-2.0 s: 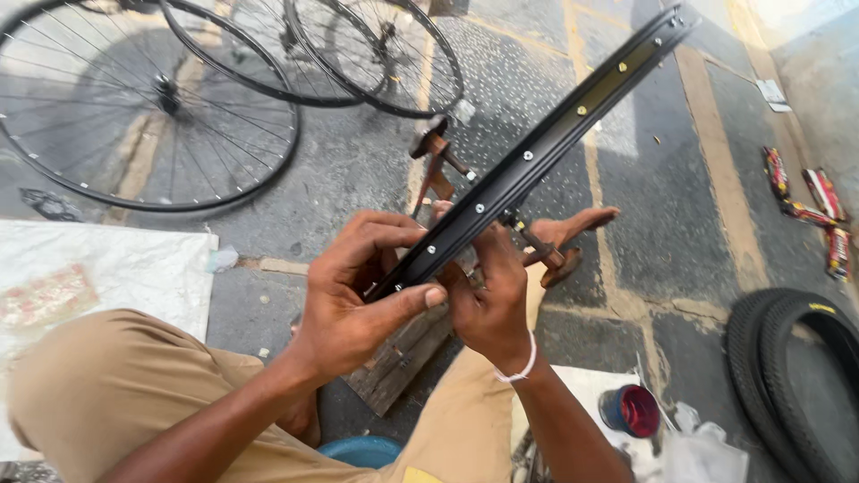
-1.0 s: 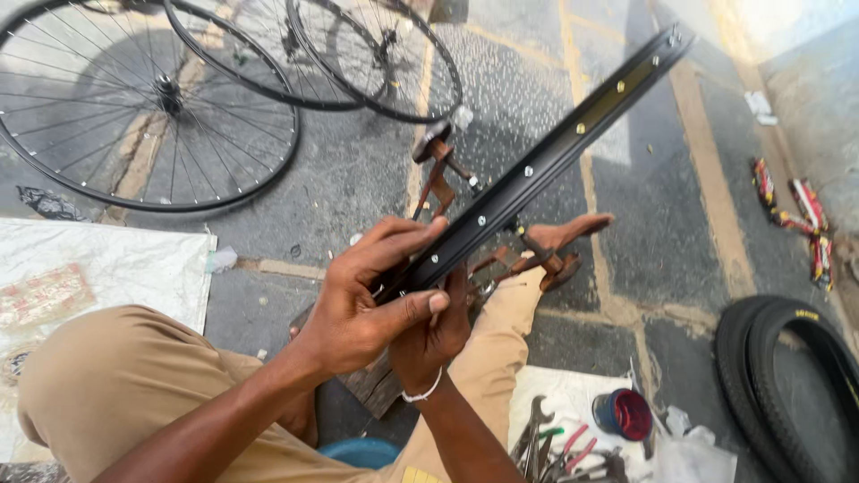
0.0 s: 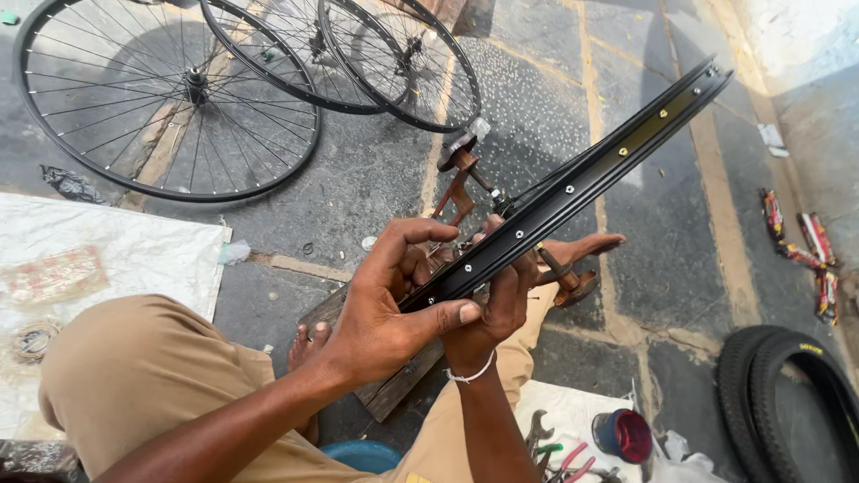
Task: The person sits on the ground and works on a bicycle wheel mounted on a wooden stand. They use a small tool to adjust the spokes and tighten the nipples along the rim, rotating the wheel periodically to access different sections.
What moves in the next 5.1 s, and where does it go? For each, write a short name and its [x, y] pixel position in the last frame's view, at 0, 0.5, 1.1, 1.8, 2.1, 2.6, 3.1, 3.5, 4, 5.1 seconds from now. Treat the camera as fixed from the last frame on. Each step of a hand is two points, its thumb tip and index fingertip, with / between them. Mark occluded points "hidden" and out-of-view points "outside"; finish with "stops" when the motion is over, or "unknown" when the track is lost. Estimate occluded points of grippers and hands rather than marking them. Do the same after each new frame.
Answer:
black bicycle wheel: [564, 195] [547, 195] [552, 194] [522, 229] [539, 222] [483, 226] [483, 226] [483, 226] [485, 222] [480, 218]
small round metal spoke wrench: hidden hidden hidden hidden [562, 253] [434, 356] [435, 357] [434, 352] [375, 358] [382, 358]
left hand: [475, 310]/[454, 233] [466, 313]/[454, 241] [463, 314]/[454, 258] [510, 281]/[506, 214] [530, 223]/[509, 207] [384, 180]/[379, 198] [377, 295]/[366, 296] [396, 294]/[365, 305] [393, 296]/[365, 307] [380, 294]/[371, 296]
right hand: [455, 257]/[479, 242] [477, 275]/[479, 240] [464, 274]/[461, 238] [506, 255]/[508, 241] [551, 277]/[552, 273] [440, 354]/[434, 358] [443, 351]/[436, 356] [436, 350]/[433, 354] [353, 350]/[375, 347] [356, 338]/[388, 347]

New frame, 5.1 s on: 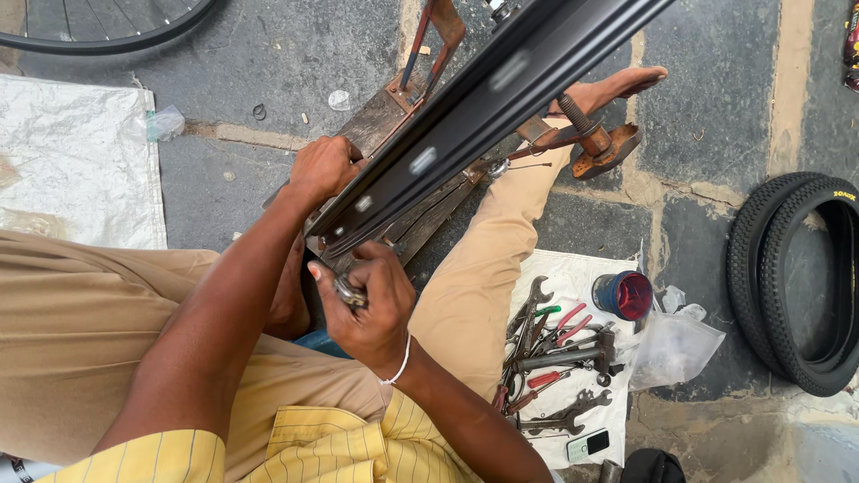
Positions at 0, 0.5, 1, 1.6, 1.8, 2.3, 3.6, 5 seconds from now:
black bicycle wheel: [497, 94] [491, 102] [494, 94] [642, 88] [684, 108] [634, 122] [652, 112] [637, 100]
left hand: [370, 164]/[360, 166] [367, 166]/[355, 171] [366, 158]/[354, 157] [535, 37]/[532, 15] [613, 275]/[603, 112] [588, 246]/[625, 119] [583, 252]/[605, 108] [561, 232]/[629, 43]
right hand: [312, 263]/[356, 277] [327, 256]/[350, 267] [338, 271]/[364, 274] [524, 198]/[559, 150] [599, 224]/[619, 101] [591, 131]/[593, 91] [604, 211]/[600, 69] [593, 177]/[638, 136]

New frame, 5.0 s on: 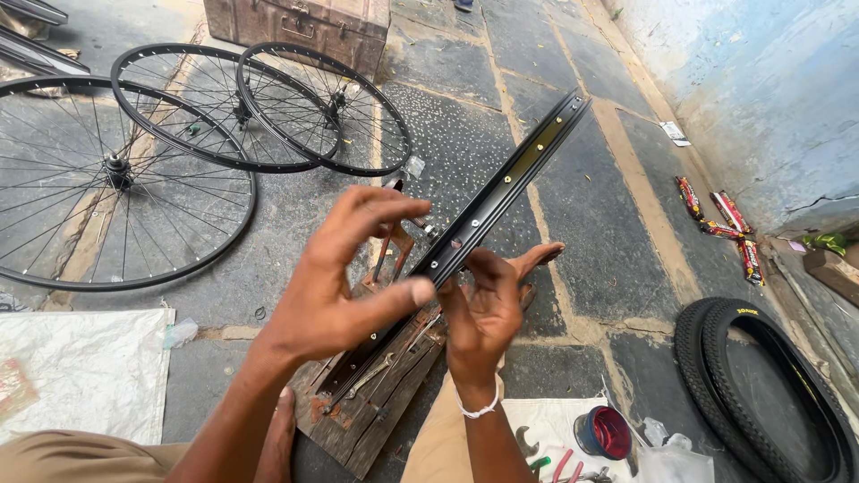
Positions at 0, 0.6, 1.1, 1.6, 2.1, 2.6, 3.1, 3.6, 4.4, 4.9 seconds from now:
black bicycle wheel: [463, 241] [460, 240] [455, 238] [459, 243] [436, 264] [425, 257] stops
small round metal spoke wrench: hidden hidden hidden hidden hidden [455, 344] [413, 407] [414, 399] [415, 398] [384, 408]
left hand: [413, 288]/[416, 220] [437, 312]/[436, 234] [430, 303]/[418, 249] [434, 310]/[426, 238] [437, 275]/[427, 203] [250, 308]/[277, 311] [336, 331]/[332, 333] [365, 351]/[337, 368] stops
right hand: [452, 279]/[468, 256] [435, 289]/[449, 253] [458, 253]/[439, 245] [438, 290]/[448, 255] [448, 247]/[442, 232] [453, 349]/[452, 350] [408, 405]/[411, 407] [411, 402]/[413, 405] [408, 400]/[413, 401] [318, 410]/[328, 395]

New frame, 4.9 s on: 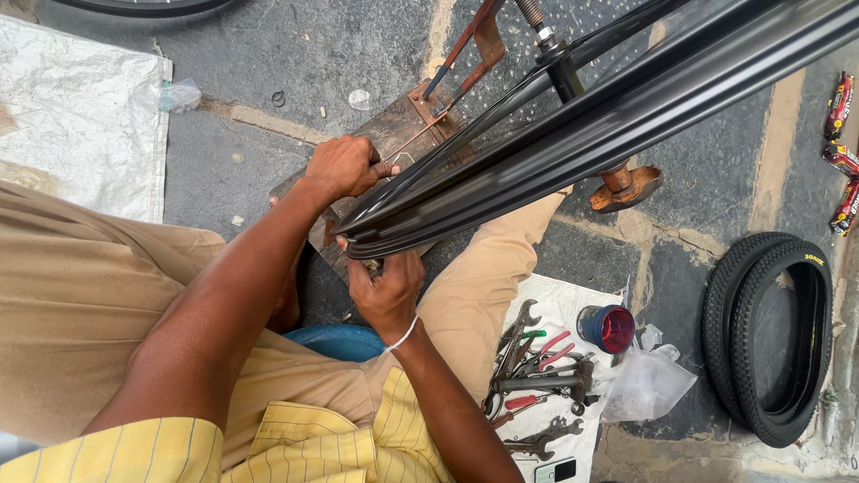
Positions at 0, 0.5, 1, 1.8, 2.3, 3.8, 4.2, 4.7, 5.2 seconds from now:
black bicycle wheel: [570, 110] [569, 118] [566, 121] [535, 122] [556, 109] [690, 148] [686, 173] [671, 168] [666, 171]
small round metal spoke wrench: [412, 255] [371, 262] [369, 291] [359, 263] [395, 265] hidden hidden hidden hidden
left hand: [402, 175]/[367, 183] [402, 175]/[366, 181] [399, 174]/[370, 172] [383, 171]/[367, 171] [398, 162]/[366, 165] [653, 280]/[707, 145] [690, 298]/[764, 121] [719, 309]/[814, 41] [678, 287]/[740, 130]
right hand: [344, 245]/[360, 234] [351, 240]/[363, 235] [334, 252]/[377, 282] [345, 246]/[364, 237] [382, 266]/[393, 257] [626, 237]/[673, 194] [687, 247]/[693, 151] [648, 190]/[691, 160] [700, 226]/[688, 152]

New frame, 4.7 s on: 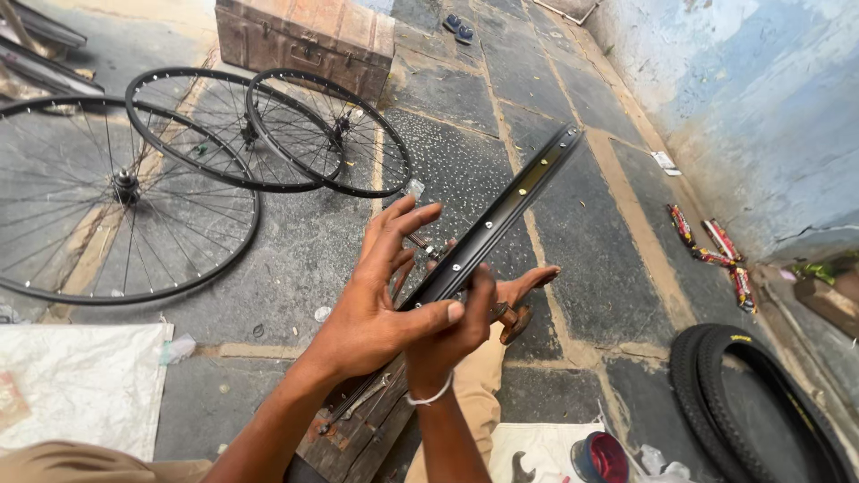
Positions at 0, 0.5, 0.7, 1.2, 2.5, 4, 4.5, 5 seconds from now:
black bicycle wheel: [454, 271] [450, 273] [451, 274] [433, 274] [406, 271] stops
small round metal spoke wrench: hidden hidden hidden hidden [401, 414] hidden hidden [375, 375]
left hand: [457, 315]/[435, 211] [450, 317]/[439, 245] [450, 317]/[440, 271] [464, 275]/[450, 212] [335, 322]/[326, 326] [357, 361]/[332, 378] [357, 353]/[336, 361] [299, 297]/[301, 292]
right hand: [445, 284]/[463, 264] [469, 289]/[454, 261] [449, 297]/[443, 262] [474, 243]/[454, 235] [413, 413]/[408, 412] [380, 416]/[380, 411] [380, 391]/[386, 379] [371, 379]/[373, 370]

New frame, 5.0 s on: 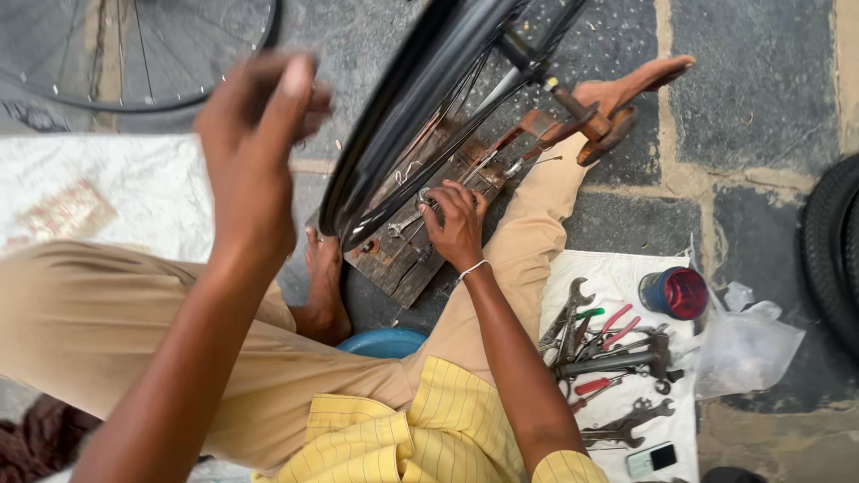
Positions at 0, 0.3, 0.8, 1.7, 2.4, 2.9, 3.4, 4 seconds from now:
black bicycle wheel: [456, 74] [462, 68] [451, 75] [507, 95] [420, 101] [479, 77] [553, 32] [534, 46]
left hand: [295, 94]/[307, 87] [325, 241]/[323, 211] [367, 245]/[346, 222] [492, 76]/[481, 14] [357, 253]/[336, 233] [357, 254]/[339, 232] [394, 257]/[377, 159] [449, 217]/[412, 138]
right hand: [423, 205]/[427, 196] [422, 207]/[425, 197] [421, 206]/[424, 197] [420, 205]/[424, 195] [419, 206]/[422, 197] [418, 209]/[424, 198] [419, 228]/[448, 195] [443, 176]/[432, 104]

